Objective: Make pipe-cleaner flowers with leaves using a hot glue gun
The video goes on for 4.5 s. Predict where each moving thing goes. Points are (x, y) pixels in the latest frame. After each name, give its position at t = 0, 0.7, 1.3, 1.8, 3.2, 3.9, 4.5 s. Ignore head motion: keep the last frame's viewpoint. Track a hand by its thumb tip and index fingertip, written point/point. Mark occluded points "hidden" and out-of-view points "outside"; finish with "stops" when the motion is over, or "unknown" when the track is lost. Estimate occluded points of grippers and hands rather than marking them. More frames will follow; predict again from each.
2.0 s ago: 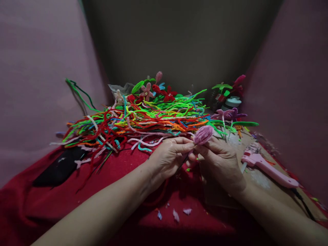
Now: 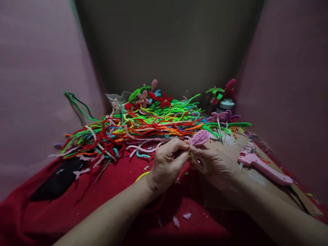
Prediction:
pink pipe-cleaner tulip with stem: (199, 139) (202, 140) (199, 135) (198, 138) (197, 135) (194, 132) (192, 127)
small roll of clear tape: (200, 162) (201, 163) (200, 161) (199, 164) (204, 161) (206, 159) (200, 154)
left hand: (190, 151)/(192, 153) (194, 150)/(188, 151) (192, 150)/(193, 148) (186, 151)/(193, 149) (191, 150)/(193, 153) (191, 147)/(191, 155) (189, 142)/(188, 152)
right hand: (191, 148)/(187, 142) (196, 151)/(191, 147) (194, 144)/(192, 146) (191, 147)/(188, 142) (193, 144)/(192, 142) (192, 146)/(193, 146) (189, 138)/(186, 136)

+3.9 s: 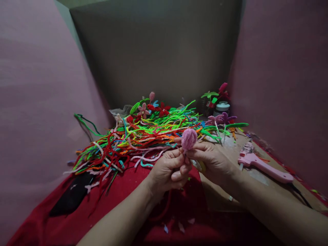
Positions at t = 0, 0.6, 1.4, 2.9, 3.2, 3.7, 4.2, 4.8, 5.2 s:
pink pipe-cleaner tulip with stem: (188, 141) (187, 136) (187, 137) (190, 138) (187, 134) (186, 134) (189, 135) stops
small roll of clear tape: (200, 165) (196, 160) (195, 160) (196, 163) (195, 157) (194, 158) (195, 160) stops
left hand: (186, 154)/(188, 162) (185, 150)/(185, 159) (185, 151)/(185, 162) (183, 155)/(184, 163) (186, 152)/(185, 157) (185, 147)/(182, 156) (186, 153)/(186, 160) (184, 153)/(184, 162) (185, 151)/(186, 160)
right hand: (186, 153)/(188, 153) (185, 146)/(182, 145) (184, 148)/(182, 145) (184, 153)/(181, 152) (182, 144)/(183, 145) (181, 148)/(179, 145) (186, 152)/(184, 150) (185, 150)/(184, 146) (185, 151)/(182, 149)

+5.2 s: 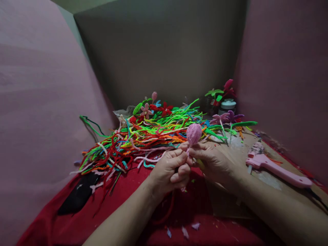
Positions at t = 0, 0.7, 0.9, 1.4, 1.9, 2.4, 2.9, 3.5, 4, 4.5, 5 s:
pink pipe-cleaner tulip with stem: (193, 135) (195, 136) (195, 134) (196, 137) (195, 136) (195, 135) (195, 134) (195, 134) (195, 133) (196, 132) (211, 122)
small roll of clear tape: (199, 163) hidden hidden hidden hidden hidden hidden hidden hidden hidden (206, 143)
left hand: (188, 152)/(189, 162) (188, 151)/(187, 162) (188, 148)/(186, 160) (187, 155)/(189, 163) (191, 155)/(191, 158) (190, 151)/(188, 159) (191, 152)/(191, 162) (191, 151)/(188, 164) (189, 154)/(191, 163) (187, 148)/(190, 159) (185, 153)/(183, 157)
right hand: (188, 152)/(185, 150) (186, 156)/(183, 148) (188, 150)/(182, 147) (188, 153)/(186, 152) (189, 147)/(188, 148) (189, 148)/(188, 149) (189, 149)/(188, 150) (186, 153)/(183, 147) (189, 152)/(186, 153) (190, 146)/(189, 146) (203, 131)/(201, 131)

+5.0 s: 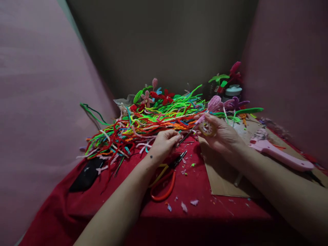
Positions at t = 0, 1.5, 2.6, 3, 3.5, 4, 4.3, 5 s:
pink pipe-cleaner tulip with stem: (213, 106) (208, 108) (201, 117) (193, 116) (197, 120) (199, 120) (197, 119) (193, 117)
left hand: (185, 138)/(183, 143) (146, 218)/(153, 223) (188, 134)/(192, 136) (187, 129)/(189, 135) (190, 134)/(190, 141) (188, 137)/(190, 145) (191, 134)/(190, 143) (187, 135)/(188, 140)
right hand: (204, 116)/(202, 116) (201, 120)/(198, 121) (190, 126)/(184, 126) (185, 129)/(179, 131) (189, 132)/(186, 130) (188, 128)/(187, 128) (189, 128)/(187, 130) (187, 133)/(184, 131)

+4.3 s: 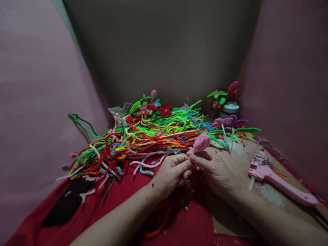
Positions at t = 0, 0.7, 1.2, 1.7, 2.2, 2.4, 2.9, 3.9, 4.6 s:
left hand: (194, 160)/(192, 170) (189, 160)/(190, 166) (191, 159)/(192, 167) (188, 164)/(192, 165) (190, 158)/(192, 167) (190, 158)/(192, 167) (194, 167)/(191, 165) (191, 160)/(193, 170) (191, 160)/(192, 170)
right hand: (192, 156)/(190, 156) (190, 159)/(186, 156) (190, 158)/(187, 158) (189, 158)/(190, 160) (190, 157)/(189, 159) (191, 158)/(188, 158) (189, 156)/(189, 158) (192, 158)/(188, 158) (189, 160)/(184, 154)

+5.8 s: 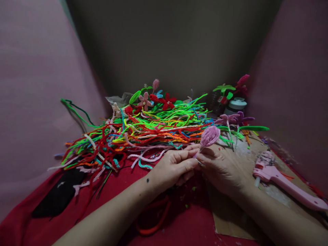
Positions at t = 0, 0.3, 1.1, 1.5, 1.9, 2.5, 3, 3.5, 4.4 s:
left hand: (200, 160)/(201, 171) (200, 163)/(202, 177) (193, 162)/(195, 162) (196, 157)/(200, 163) (197, 160)/(198, 171) (193, 161)/(197, 165) (198, 159)/(202, 168) (193, 161)/(199, 163) (196, 158)/(197, 168)

